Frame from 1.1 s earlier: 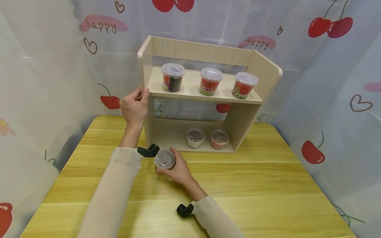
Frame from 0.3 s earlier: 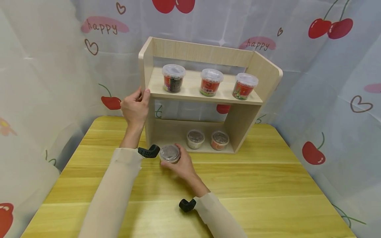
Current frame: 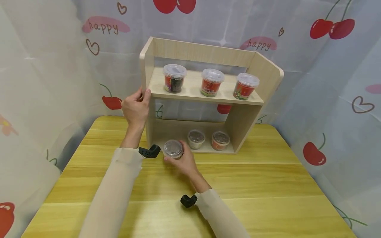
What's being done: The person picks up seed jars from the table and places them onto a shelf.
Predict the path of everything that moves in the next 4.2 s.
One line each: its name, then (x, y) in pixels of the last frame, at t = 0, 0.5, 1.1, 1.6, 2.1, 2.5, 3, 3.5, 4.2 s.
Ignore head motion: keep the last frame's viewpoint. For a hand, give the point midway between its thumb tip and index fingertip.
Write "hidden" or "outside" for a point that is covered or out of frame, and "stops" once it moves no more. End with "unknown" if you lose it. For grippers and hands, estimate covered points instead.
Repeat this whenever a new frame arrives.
small seed jar with clear lid: (173, 150) (173, 147) (172, 142) (171, 141) stops
right hand: (173, 150) (174, 146) (174, 142) (172, 139) (174, 138) (174, 137) (173, 135) (174, 135) (176, 145)

